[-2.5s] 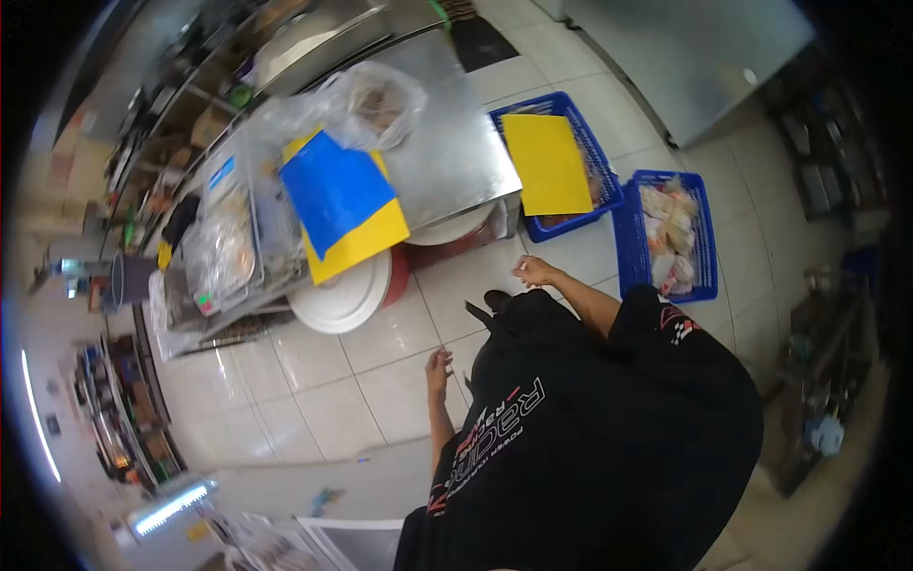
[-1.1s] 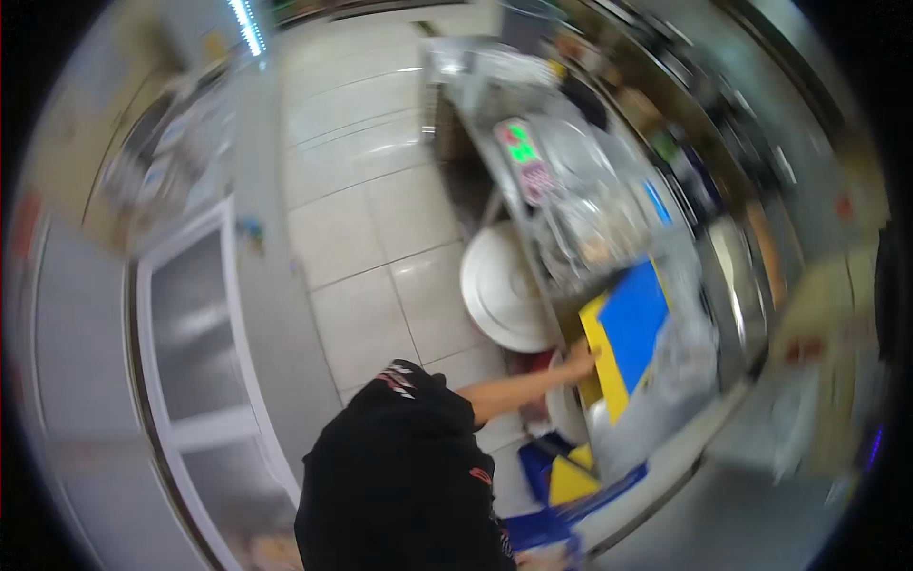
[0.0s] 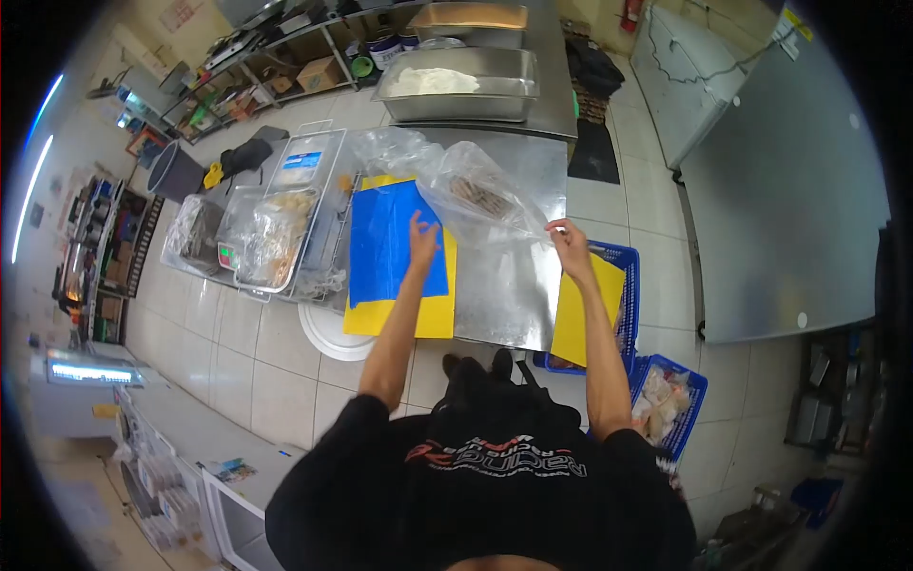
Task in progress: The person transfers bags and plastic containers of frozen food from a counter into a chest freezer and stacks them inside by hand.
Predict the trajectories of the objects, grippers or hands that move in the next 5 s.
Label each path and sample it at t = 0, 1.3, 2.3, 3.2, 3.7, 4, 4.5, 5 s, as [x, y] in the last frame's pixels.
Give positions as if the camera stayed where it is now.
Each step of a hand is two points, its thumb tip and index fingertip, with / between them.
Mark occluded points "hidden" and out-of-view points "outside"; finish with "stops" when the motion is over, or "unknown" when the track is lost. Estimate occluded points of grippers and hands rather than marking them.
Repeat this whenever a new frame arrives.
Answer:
clear plastic bag of brown food: [482, 196] [482, 240] [487, 256] [481, 249] [492, 286] [395, 335] [234, 548] outside
left hand: [438, 226]/[420, 212] [389, 232]/[395, 218] [459, 241]/[451, 226] [498, 264]/[481, 236] [492, 302]/[480, 276] [372, 359]/[355, 330] [224, 564]/[210, 569] outside
right hand: [551, 233]/[548, 233] [578, 220]/[575, 190] [515, 234]/[539, 207] [466, 269]/[479, 238] [517, 328]/[507, 338] [427, 270]/[398, 294] [301, 501]/[315, 518] outside

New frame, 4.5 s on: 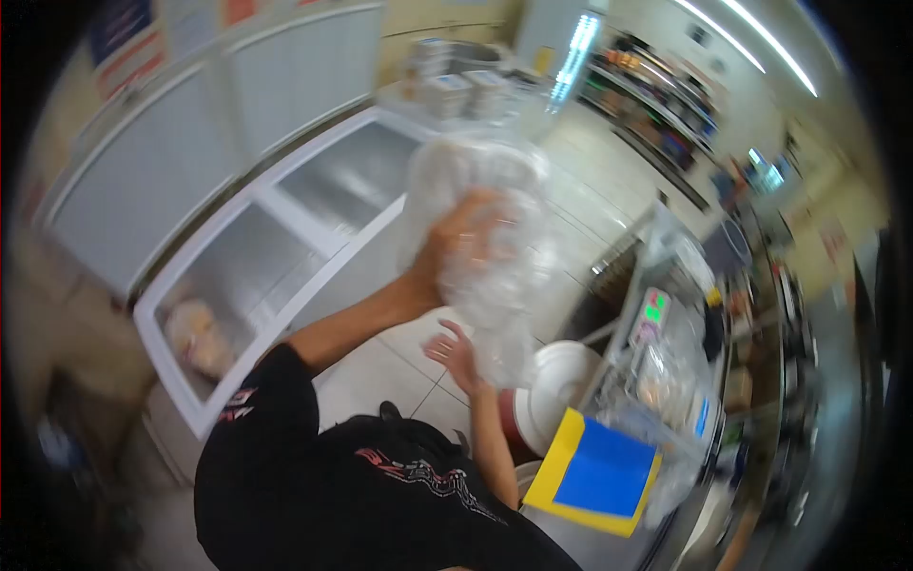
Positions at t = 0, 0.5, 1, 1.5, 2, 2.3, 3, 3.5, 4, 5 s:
clear plastic bag of brown food: [482, 243] [263, 360] [193, 324] [223, 328] [233, 375] [239, 384] [233, 378] [239, 382] [242, 378] [227, 352]
left hand: [507, 256]/[508, 222] [224, 362]/[210, 346] [180, 307]/[168, 296] [207, 324]/[198, 316] [226, 376]/[227, 376] [211, 377]/[207, 377] [207, 377]/[200, 383] [210, 375]/[207, 382] [214, 367]/[207, 367] [315, 349]/[320, 345]
right hand: [470, 332]/[440, 330] [292, 293]/[273, 312] [246, 294]/[248, 310] [204, 295]/[217, 305] [229, 336]/[249, 344] [244, 353]/[265, 349] [236, 343]/[257, 342] [238, 347]/[258, 343] [249, 293]/[253, 282] [437, 403]/[439, 405]

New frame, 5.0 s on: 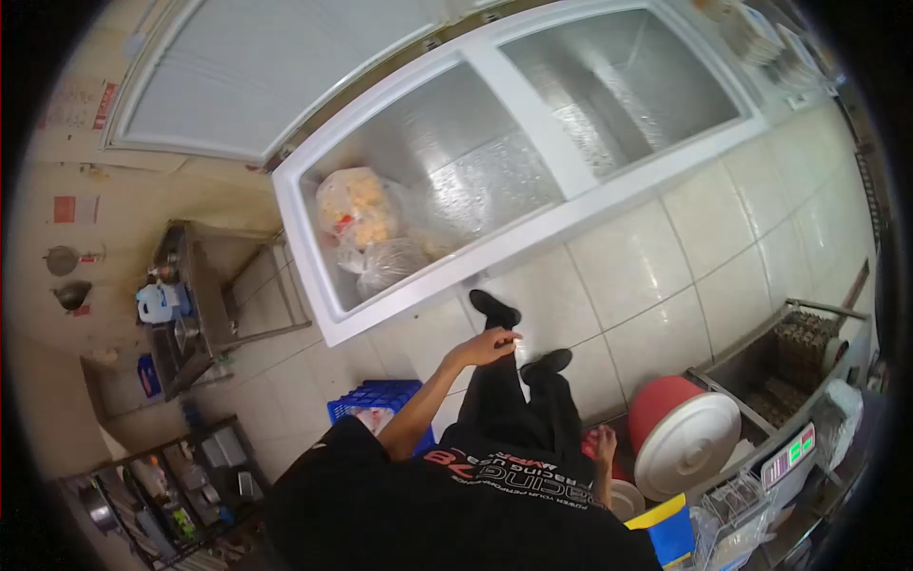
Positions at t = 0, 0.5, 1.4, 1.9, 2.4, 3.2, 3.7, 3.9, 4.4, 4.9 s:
plastic-wrapped square tub of food: hidden [831, 423] [831, 423] [831, 423] [830, 424] [832, 429] [842, 427] [846, 425] [854, 406] [859, 370]
left hand: [512, 346]/[519, 338] [605, 378]/[599, 358] [794, 292]/[791, 292] [851, 396]/[849, 398] [843, 445]/[843, 452] [849, 438]/[851, 439] [855, 433]/[856, 430] [859, 427]/[859, 426] [862, 401]/[863, 398] [870, 358]/[871, 358]
right hand: [599, 427]/[599, 425] [666, 371]/[665, 369] [712, 408]/[705, 410] [742, 418]/[734, 418] [762, 295]/[758, 293] [784, 353]/[777, 354] unknown

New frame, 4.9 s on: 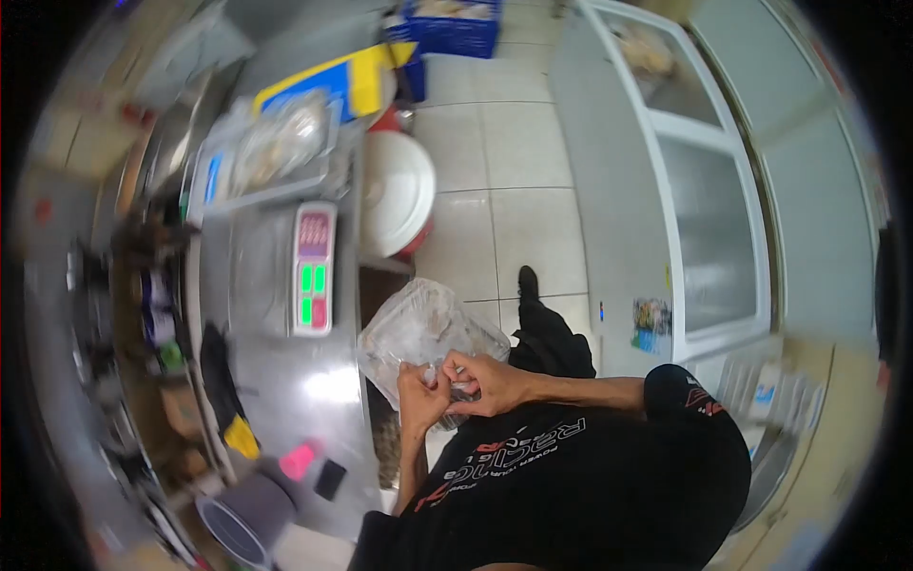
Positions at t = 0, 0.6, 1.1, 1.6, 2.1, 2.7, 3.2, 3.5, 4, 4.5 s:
plastic-wrapped square tub of food: [428, 343] [761, 250] [777, 278] [703, 297] [734, 296] [676, 302] [710, 311] stops
pair of clear Ekado food containers: hidden [815, 418] [815, 418] [815, 418] [815, 418] [815, 418] [815, 418] [815, 418] [816, 416] [818, 394]
clear food container with blue label: hidden hidden hidden hidden hidden hidden [805, 399] [805, 399] [804, 397] [802, 375]
left hand: [442, 372]/[436, 385] [727, 244]/[724, 236] [762, 276]/[754, 278] [680, 311]/[675, 309] [702, 257]/[696, 258] [681, 268]/[674, 278] [751, 295]/[744, 297] [782, 368]/[777, 366] [783, 377]/[780, 372] [783, 351]/[781, 349]
right hand: [456, 411]/[455, 378] [771, 268]/[770, 259] [777, 277]/[774, 287] [700, 306]/[701, 306] [727, 311]/[734, 312] [717, 339]/[722, 340] [721, 340]/[726, 339] [717, 341]/[722, 344] [720, 345]/[728, 344] [765, 351]/[772, 356]

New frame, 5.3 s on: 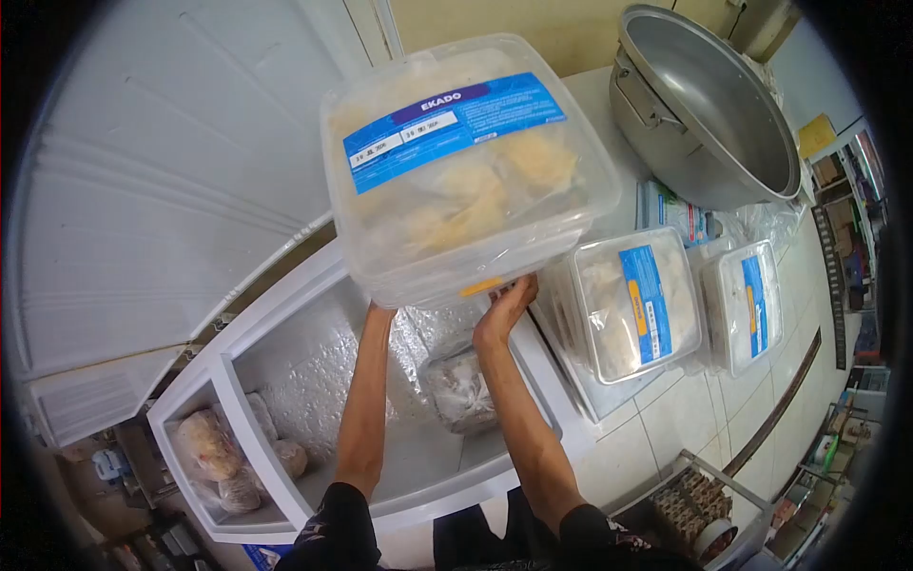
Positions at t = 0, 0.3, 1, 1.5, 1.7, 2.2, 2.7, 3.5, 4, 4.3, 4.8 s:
pair of clear Ekado food containers: [464, 160] [479, 159] [444, 188] [398, 300] [440, 304] [446, 301] [443, 294] [472, 283] [458, 274] [419, 284] [419, 284]
clear food container with blue label: hidden hidden hidden hidden hidden hidden hidden [420, 304] [410, 298] [383, 304] [383, 304]
stack of clear containers with blue and orange labels: [468, 288] [475, 294] [481, 311] hidden hidden hidden hidden hidden [405, 304] [406, 310] [409, 325]
right hand: [531, 273]/[530, 269] [523, 277]/[529, 277] [484, 297]/[483, 281] [441, 360]/[438, 342] [435, 377]/[431, 366] [442, 358]/[437, 351] [444, 337]/[439, 332] [446, 308]/[443, 305] [443, 306]/[440, 305] [420, 366]/[429, 353] [475, 440]/[475, 430]

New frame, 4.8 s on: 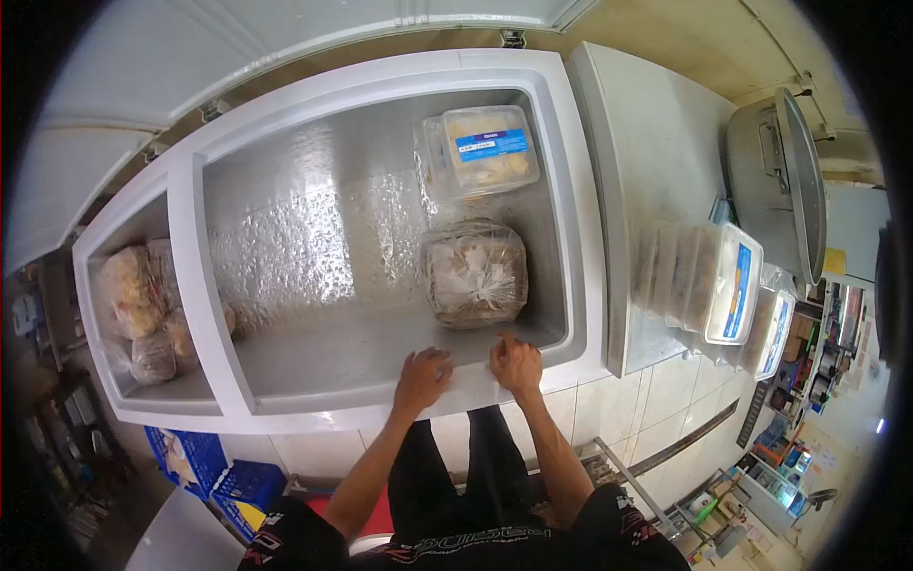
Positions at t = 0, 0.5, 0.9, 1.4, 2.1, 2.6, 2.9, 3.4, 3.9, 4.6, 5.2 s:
pair of clear Ekado food containers: [489, 148] [489, 148] [489, 148] [489, 148] [495, 152] [493, 344] [549, 368] [542, 392] [561, 376] [503, 442] [493, 337]
clear food container with blue label: [435, 157] [435, 157] [435, 157] [435, 157] [435, 157] [435, 157] [484, 161] [485, 161] [497, 228] [529, 387] [523, 290]
stack of clear containers with blue and orange labels: [455, 166] [472, 160] stops
left hand: [449, 366]/[447, 355] [444, 374]/[446, 373] [436, 374]/[433, 373] [451, 294]/[437, 273] [486, 170]/[475, 179] [459, 374]/[451, 352] [464, 174]/[437, 182] [461, 162]/[446, 166] [467, 220]/[465, 188] [489, 374]/[500, 360] [453, 303]/[455, 289]
right hand: [501, 348]/[503, 335] [496, 358]/[501, 357] [498, 364]/[498, 360] [497, 362]/[498, 358] [496, 360]/[495, 352] [513, 363]/[511, 350] [572, 387]/[573, 367] [570, 402]/[572, 387] [607, 382]/[595, 348] [553, 421]/[553, 384] [573, 317]/[562, 300]

